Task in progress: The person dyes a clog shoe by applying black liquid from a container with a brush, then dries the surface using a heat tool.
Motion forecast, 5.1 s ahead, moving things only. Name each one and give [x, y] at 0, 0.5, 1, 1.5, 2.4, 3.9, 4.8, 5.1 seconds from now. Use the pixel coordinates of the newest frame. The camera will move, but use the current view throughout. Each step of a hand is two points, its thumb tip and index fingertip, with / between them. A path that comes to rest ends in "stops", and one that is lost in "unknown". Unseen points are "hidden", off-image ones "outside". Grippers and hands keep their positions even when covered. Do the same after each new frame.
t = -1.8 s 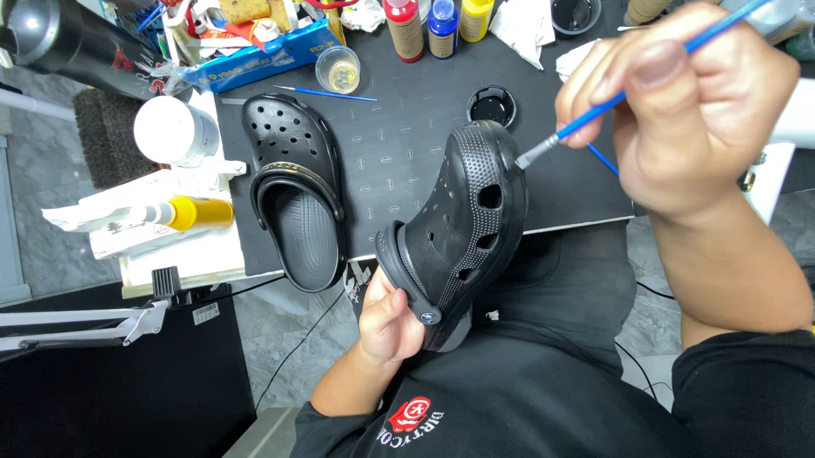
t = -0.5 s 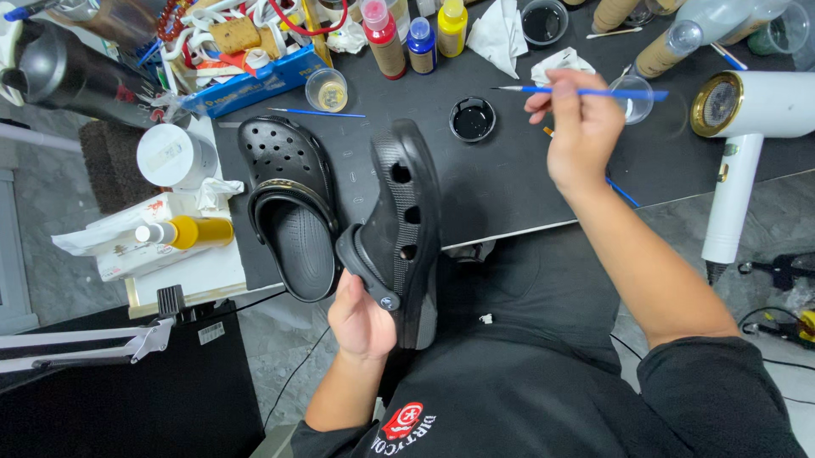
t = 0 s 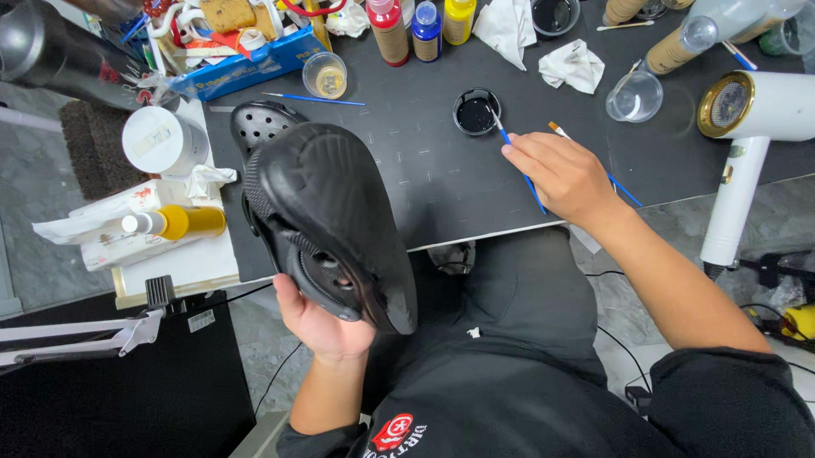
black clog shoe: [334, 226] [329, 235] [292, 233] [387, 298] [363, 339] [361, 367] [349, 374] [327, 342]
white and gold hair dryer: [760, 112] [760, 112] [760, 112] [775, 228] outside [611, 411] [633, 412] [656, 426]
left hand: [273, 278]/[316, 233] [276, 290]/[315, 242] [258, 306]/[281, 249] [335, 306]/[359, 259] [328, 376]/[335, 329] [339, 412]/[343, 360] outside/[293, 373] [313, 452]/[316, 377]
right hand: [522, 162]/[503, 147] [519, 166]/[493, 150] [716, 169]/[790, 154] [706, 286]/[741, 256] outside/[602, 391] [644, 436]/[637, 373] [619, 391]/[686, 331] [633, 398]/[628, 359]

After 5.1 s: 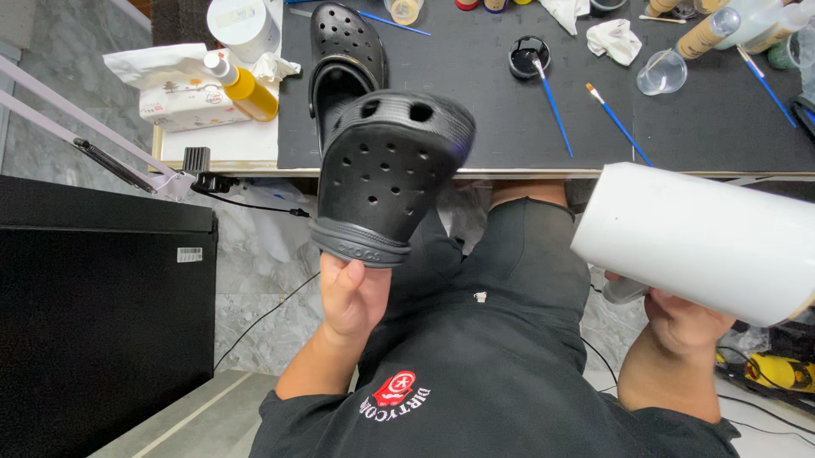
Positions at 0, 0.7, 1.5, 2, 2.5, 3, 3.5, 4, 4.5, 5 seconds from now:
black clog shoe: [388, 176] [414, 229] [406, 236] [402, 239] [403, 229] [397, 231] [396, 225] [391, 221] stops
white and gold hair dryer: [698, 246] [636, 206] [599, 236] [562, 239] [544, 243] [569, 221] [601, 214] [606, 218] [583, 225] [609, 224]
left hand: [352, 270]/[365, 215] [433, 294]/[431, 231] [463, 275]/[452, 238] [467, 283]/[451, 252] [475, 268]/[469, 239] [472, 266]/[462, 226] [462, 259]/[453, 220] [458, 261]/[450, 226] [464, 253]/[457, 219] [450, 262]/[446, 226]
right hand: [658, 281]/[660, 245] [622, 246]/[632, 207] [609, 253]/[612, 231] [588, 269]/[592, 244] [587, 266]/[589, 257] [593, 254]/[599, 244] [602, 252]/[609, 226] [616, 249]/[615, 223] [597, 256]/[599, 229] [619, 248]/[625, 220]

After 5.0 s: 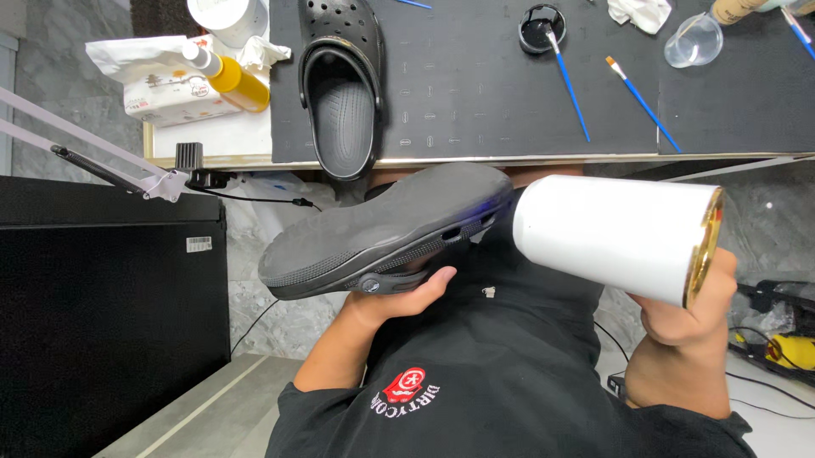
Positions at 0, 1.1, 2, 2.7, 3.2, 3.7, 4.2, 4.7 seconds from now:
black clog shoe: [385, 232] [383, 246] [379, 244] [379, 249] [406, 262] [414, 294] [468, 268] [454, 251]
white and gold hair dryer: [619, 238] [591, 248] [611, 257] [576, 272] [547, 210] [614, 195] [662, 216] [632, 234]
left hand: [448, 275]/[444, 237] [458, 293]/[456, 251] [393, 290]/[397, 241] [375, 291]/[378, 232] [361, 279]/[399, 229] [369, 320]/[405, 264] [414, 243]/[449, 227] [392, 222]/[436, 204]
right hand: [629, 264]/[636, 235] [609, 275]/[615, 243] [625, 287]/[639, 251] [628, 295]/[626, 276] [596, 261]/[587, 233] [626, 251]/[622, 214] [654, 267]/[653, 230] [670, 273]/[668, 235]

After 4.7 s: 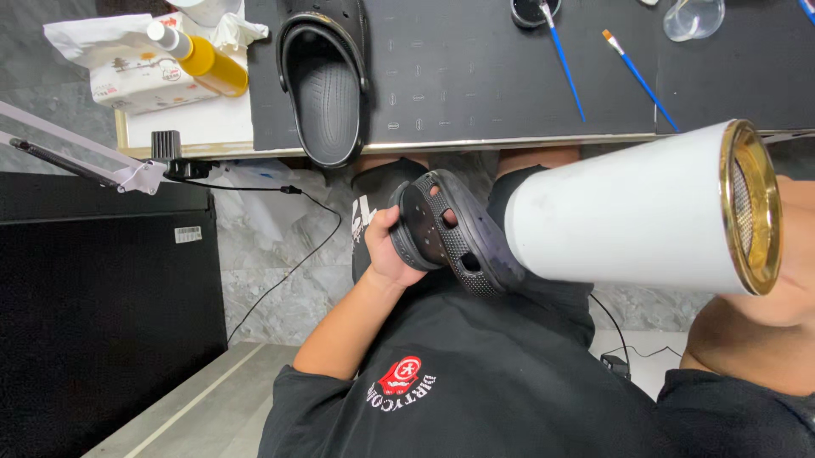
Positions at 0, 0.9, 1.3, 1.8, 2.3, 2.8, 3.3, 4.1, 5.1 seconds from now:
black clog shoe: [456, 233] [452, 210] [445, 203] [433, 206] [433, 205] [438, 192] [442, 175] [441, 178] [432, 198]
white and gold hair dryer: [644, 214] [643, 250] [677, 236] [637, 225] [640, 216] [667, 178] [675, 174] [681, 191] [654, 205]
left hand: [391, 203]/[437, 183] [392, 201]/[434, 178] [387, 214]/[419, 179] [378, 225]/[408, 183] [376, 234]/[401, 186] [381, 240]/[406, 186] [397, 248]/[413, 178] [392, 233]/[411, 178] [381, 247]/[411, 187]
right hand: [683, 254]/[683, 214] [664, 279]/[683, 246] [679, 270]/[694, 234] [679, 263]/[685, 229] [661, 239]/[664, 217] [664, 233]/[669, 207] [644, 222]/[662, 188] [640, 223]/[646, 207] [624, 236]/[642, 213]

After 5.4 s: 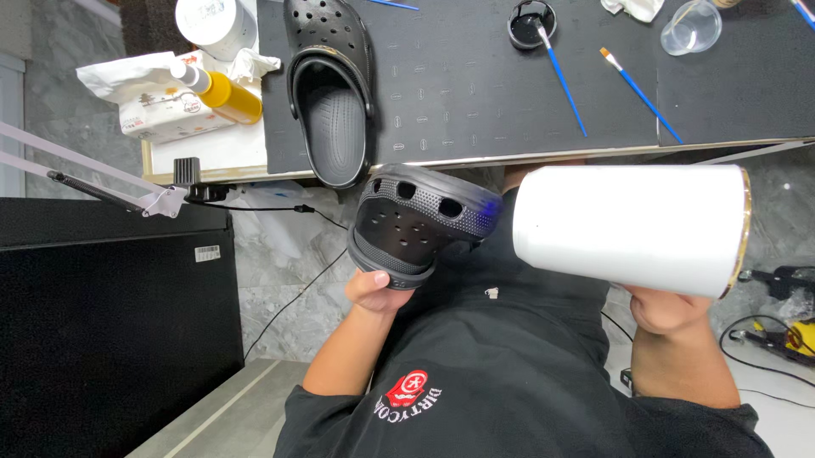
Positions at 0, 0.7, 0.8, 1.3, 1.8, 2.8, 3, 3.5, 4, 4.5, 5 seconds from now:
black clog shoe: [418, 223] [410, 229] [408, 229] [400, 231] [399, 231] [395, 239] [392, 244] [393, 255] [396, 236] [407, 229] [392, 241]
white and gold hair dryer: [632, 226] [636, 207] [623, 215] [632, 218] [667, 201] [597, 227] [556, 260] [545, 258] [598, 216] [622, 202] [560, 214]
left hand: [383, 274]/[397, 218] [394, 287]/[393, 226] [394, 287]/[393, 227] [410, 287]/[405, 235] [420, 293]/[417, 246] [461, 288]/[455, 242] [469, 293]/[461, 246] [477, 302]/[480, 259] [460, 282]/[454, 233] [435, 276]/[427, 223] [461, 286]/[455, 242]
right hand: [618, 264]/[634, 229] [623, 254]/[649, 200] [625, 254]/[639, 220] [641, 248]/[643, 223] [662, 247]/[664, 228] [610, 252]/[612, 221] [588, 284]/[590, 249] [571, 286]/[570, 269] [608, 250]/[605, 229] [619, 239]/[619, 238] [573, 250]/[573, 230]

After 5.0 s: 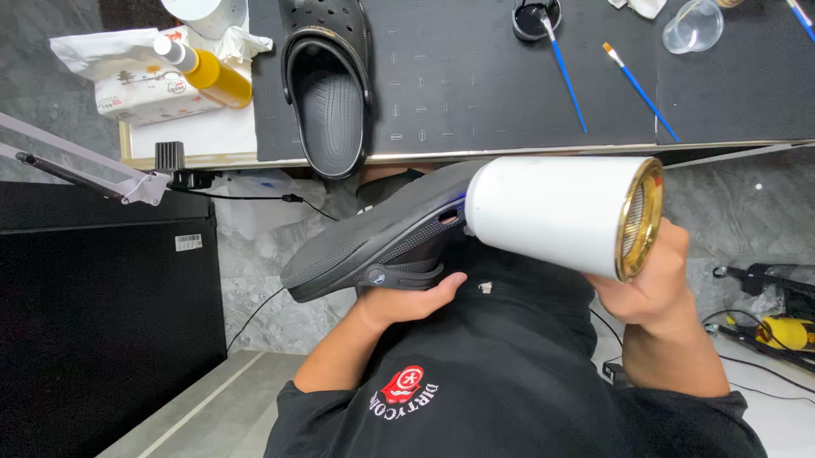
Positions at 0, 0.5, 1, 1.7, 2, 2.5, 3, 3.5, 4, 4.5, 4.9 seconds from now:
black clog shoe: [388, 234] [384, 238] [384, 245] [392, 228] [388, 228] [381, 230] [393, 231] [392, 226] [397, 219] [396, 204] [416, 194]
white and gold hair dryer: [565, 212] [518, 247] [533, 234] [613, 192] [581, 203] [569, 207] [609, 203] [597, 205] [595, 201] [601, 192] [626, 184]
left hand: [459, 282]/[453, 237] [465, 279]/[463, 232] [469, 270]/[453, 223] [441, 283]/[437, 227] [436, 286]/[433, 230] [426, 290]/[420, 233] [377, 290]/[365, 217] [348, 269]/[361, 211] [337, 256]/[363, 200] [326, 245]/[365, 187] [365, 261]/[387, 188]
right hand: [577, 248]/[578, 229] [566, 269]/[564, 262] [562, 263]/[558, 248] [606, 230]/[609, 228] [585, 243]/[587, 224] [581, 244]/[586, 216] [614, 246]/[613, 228] [605, 251]/[605, 230] [595, 246]/[599, 224] [605, 235]/[602, 221] [622, 229]/[629, 208]

